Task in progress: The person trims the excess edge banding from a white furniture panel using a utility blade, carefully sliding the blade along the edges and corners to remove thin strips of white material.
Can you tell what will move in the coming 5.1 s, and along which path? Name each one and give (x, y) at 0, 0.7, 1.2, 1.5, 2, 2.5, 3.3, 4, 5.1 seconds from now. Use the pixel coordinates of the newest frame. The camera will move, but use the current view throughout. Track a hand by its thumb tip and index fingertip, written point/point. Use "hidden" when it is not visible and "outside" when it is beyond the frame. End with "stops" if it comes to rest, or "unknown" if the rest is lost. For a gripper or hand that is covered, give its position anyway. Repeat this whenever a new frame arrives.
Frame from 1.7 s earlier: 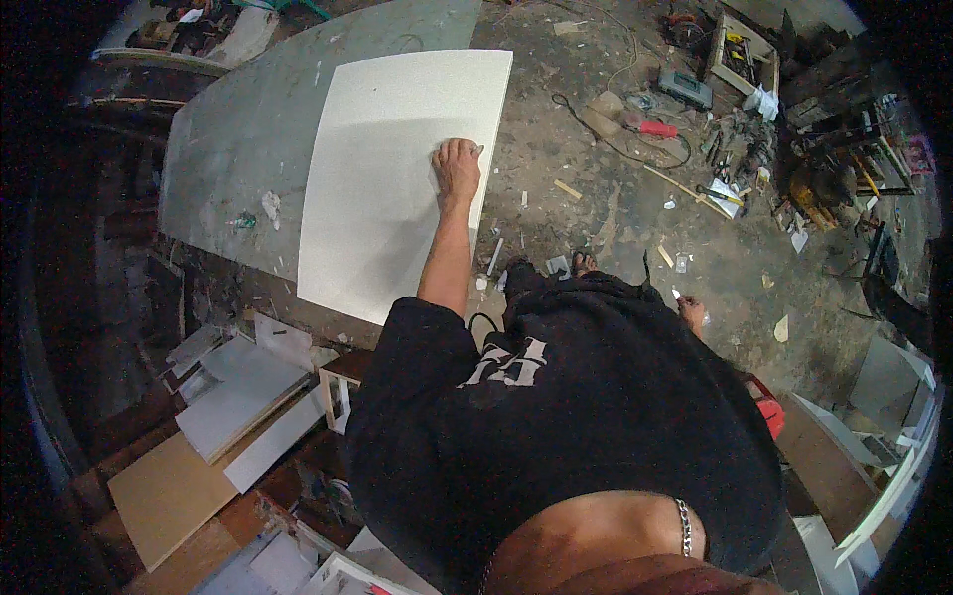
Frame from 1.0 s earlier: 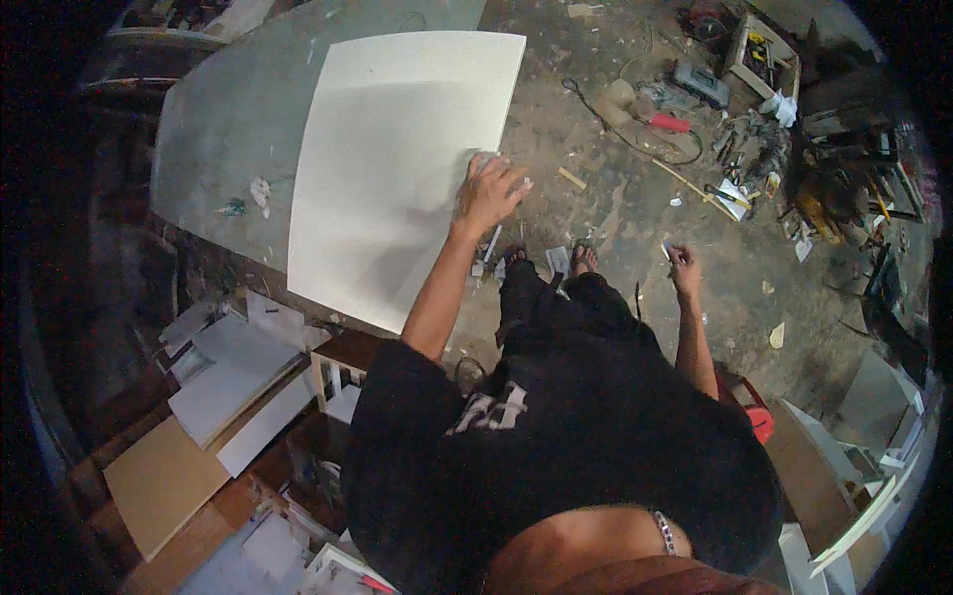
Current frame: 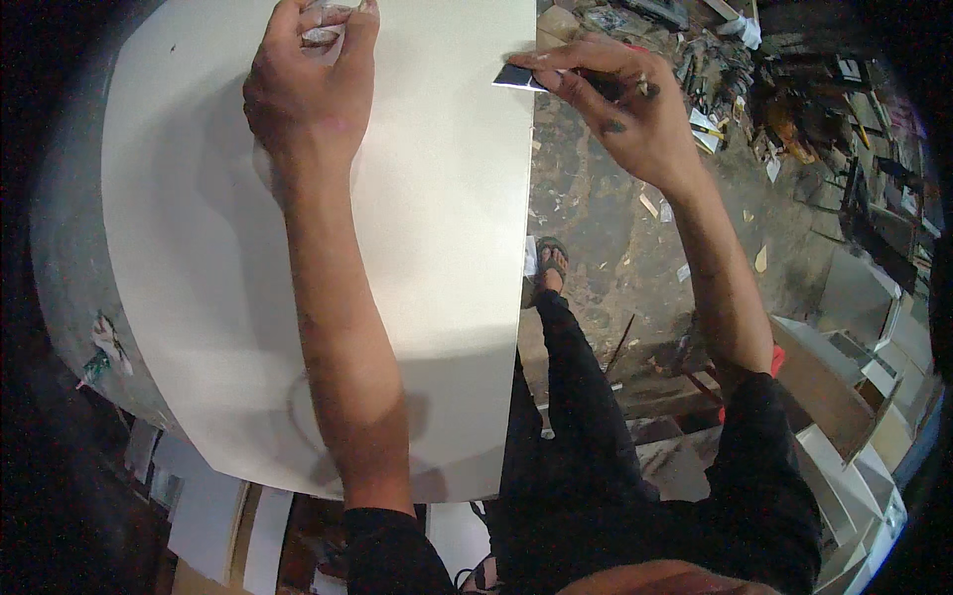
utility blade: (520, 77) (513, 90) (515, 108) (510, 115) (527, 96) (516, 115) (502, 121) (517, 126) (521, 127)
left hand: (366, 6)/outside (369, 4)/outside (373, 1)/outside (368, 3)/outside (370, 3)/outside (372, 1)/outside (333, 0)/(323, 1) outside outside
right hand: (556, 79)/(535, 68) (555, 89)/(525, 79) (553, 105)/(528, 102) (549, 114)/(522, 103) (562, 102)/(544, 85) (554, 122)/(533, 105) (543, 135)/(521, 118) (557, 141)/(538, 115) (559, 143)/(536, 124)

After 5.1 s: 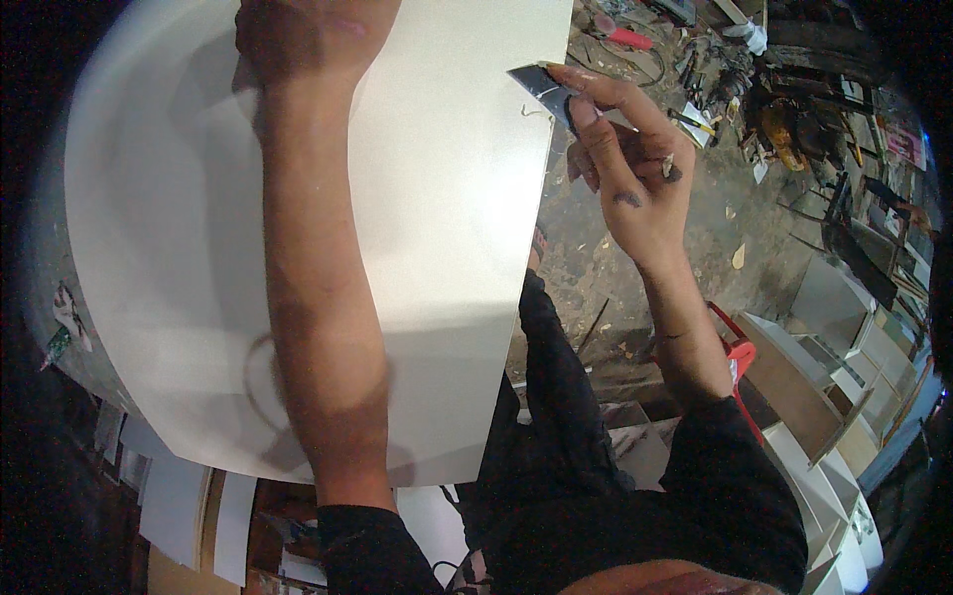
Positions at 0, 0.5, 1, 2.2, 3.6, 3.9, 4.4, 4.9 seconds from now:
utility blade: (541, 88) (535, 101) (519, 106) (514, 141) (521, 128) (520, 143) (522, 166) (517, 219)
right hand: (581, 110)/(558, 87) (577, 123)/(556, 101) (566, 134)/(542, 107) (597, 152)/(525, 122) (590, 132)/(534, 114) (595, 152)/(534, 127) (601, 172)/(538, 151) (596, 222)/(536, 200)

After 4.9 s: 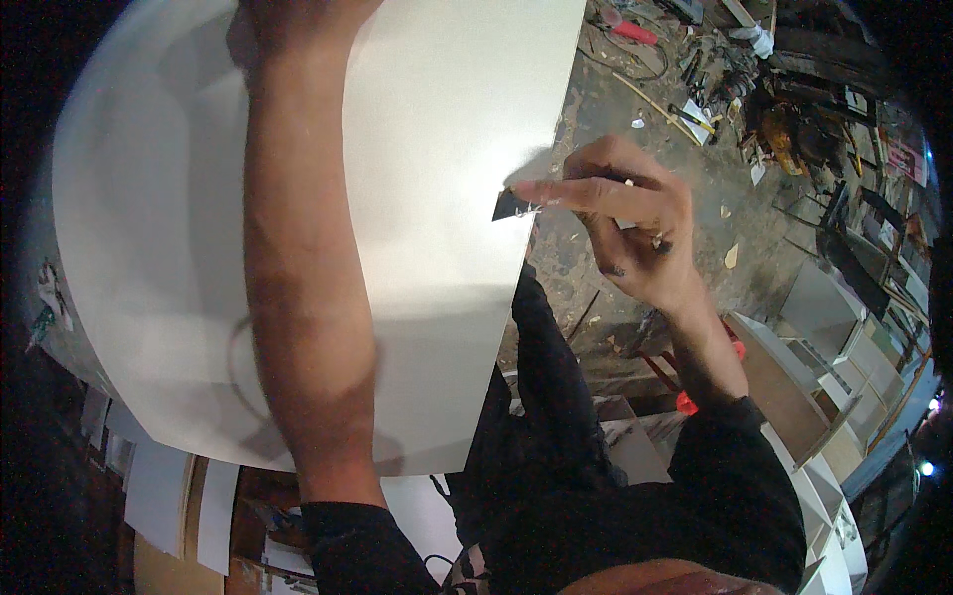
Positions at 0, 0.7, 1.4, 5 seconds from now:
utility blade: (512, 205) (498, 288) (516, 186) (467, 427)
left hand: outside outside (420, 61)/outside unknown
right hand: (594, 213)/(533, 186) (576, 301)/(518, 277) (567, 179)/(533, 173) (510, 434)/(480, 430)

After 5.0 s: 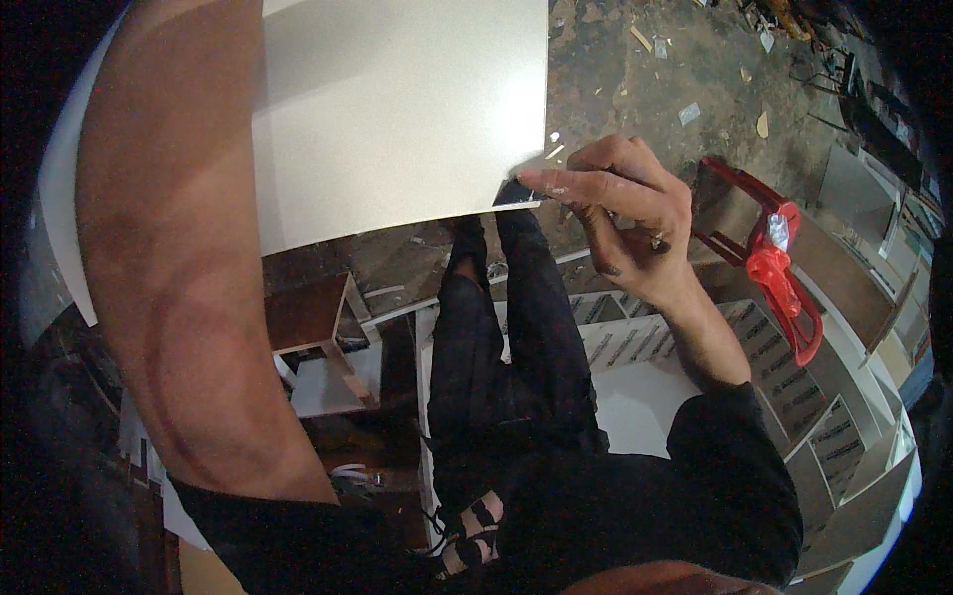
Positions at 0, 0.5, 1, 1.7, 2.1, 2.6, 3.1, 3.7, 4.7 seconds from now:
utility blade: (515, 193) (552, 184) (557, 141) (559, 149) (569, 90) (569, 6) (633, 84) (761, 310) (594, 295)
right hand: (589, 205)/(539, 178) (591, 194)/(576, 170) (548, 165)/(521, 163) (520, 154)/(510, 160) (535, 96)/(516, 94) outside (597, 83)/(581, 83) (731, 296)/(733, 280) (590, 303)/(591, 308)

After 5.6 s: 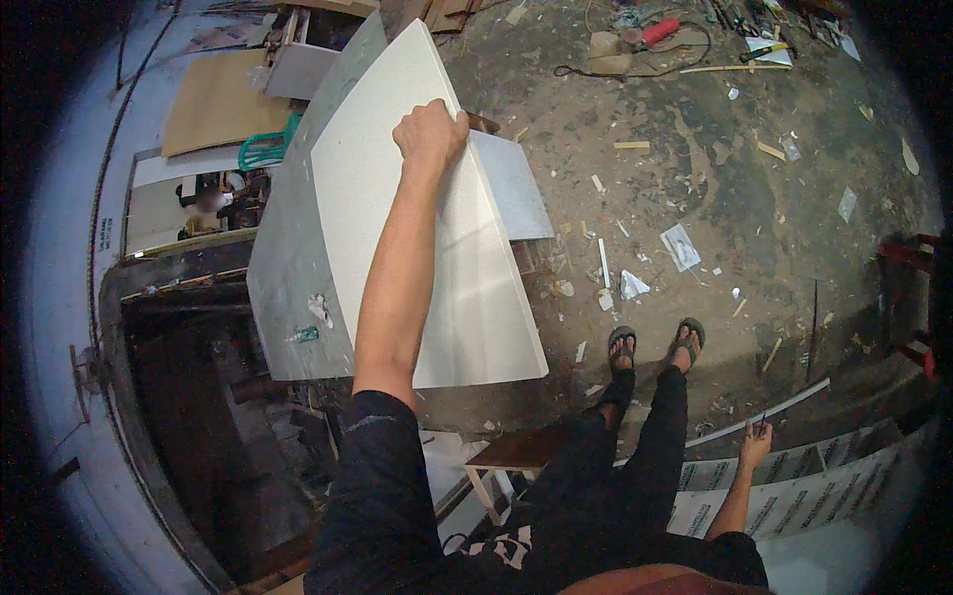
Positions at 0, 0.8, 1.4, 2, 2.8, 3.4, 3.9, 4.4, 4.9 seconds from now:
white furniture panel: (417, 231) (430, 221) (432, 212) stops
utility blade: (762, 422) (776, 427) (755, 408) (753, 410) (751, 410) (750, 407) stops
left hand: (465, 116)/(440, 117) (474, 105)/(454, 114) (460, 96)/(459, 90) (481, 120)/(444, 80) (477, 118)/(441, 84) (477, 110)/(435, 80) (479, 110)/(434, 81) (484, 122)/(434, 86) (501, 177)/(494, 126)
right hand: (750, 423)/(758, 422) (768, 424)/(774, 422) (746, 400)/(753, 403) (745, 404)/(749, 409) (740, 406)/(751, 407) (743, 403)/(747, 408) stops

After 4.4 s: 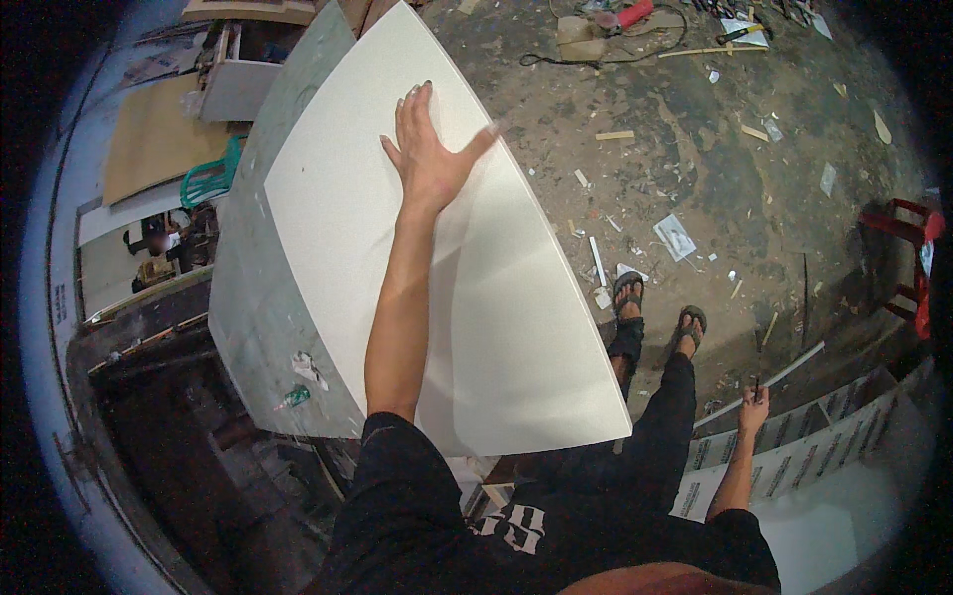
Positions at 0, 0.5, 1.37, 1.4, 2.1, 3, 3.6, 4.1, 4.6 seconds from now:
utility blade: (756, 388) (755, 388) (755, 388) (754, 388) (753, 379) (689, 395) (642, 411) (663, 408) (633, 384)
left hand: (499, 136)/(424, 88) (535, 208)/(525, 143) (496, 124)/(454, 68) (499, 129)/(462, 69) (593, 358)/(605, 322) (612, 396)/(634, 384) (669, 371)/(650, 357) (672, 347)/(679, 321) (659, 329)/(657, 303)
right hand: (749, 387)/(753, 391) (747, 386)/(752, 390) (751, 381)/(756, 382) (750, 381)/(756, 383) (747, 385)/(750, 378) (690, 401)/(681, 401) (643, 418)/(635, 414) (671, 424)/(676, 407) (652, 390)/(643, 377)

